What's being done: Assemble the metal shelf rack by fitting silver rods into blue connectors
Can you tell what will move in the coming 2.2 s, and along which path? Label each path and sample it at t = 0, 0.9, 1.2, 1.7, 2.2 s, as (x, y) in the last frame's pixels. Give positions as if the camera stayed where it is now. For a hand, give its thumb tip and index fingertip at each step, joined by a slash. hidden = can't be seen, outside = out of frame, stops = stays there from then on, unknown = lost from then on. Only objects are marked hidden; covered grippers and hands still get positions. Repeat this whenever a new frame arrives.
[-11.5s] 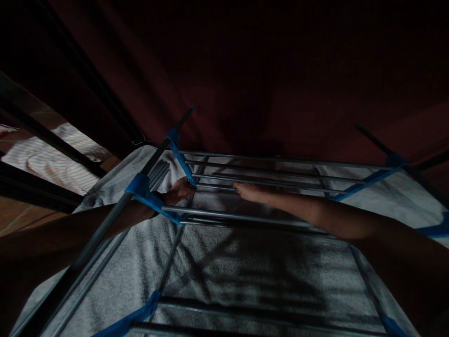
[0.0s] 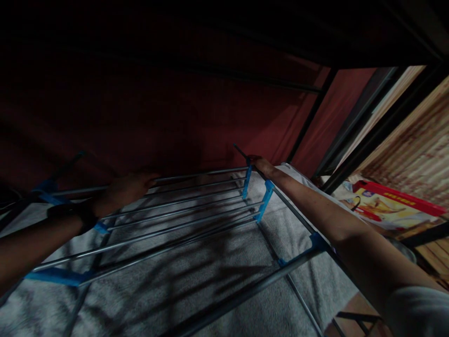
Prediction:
left hand: (156, 181)/(160, 177) (216, 175)/(220, 174) (222, 176)/(226, 176) (228, 176)/(230, 177) (228, 176)/(230, 179)

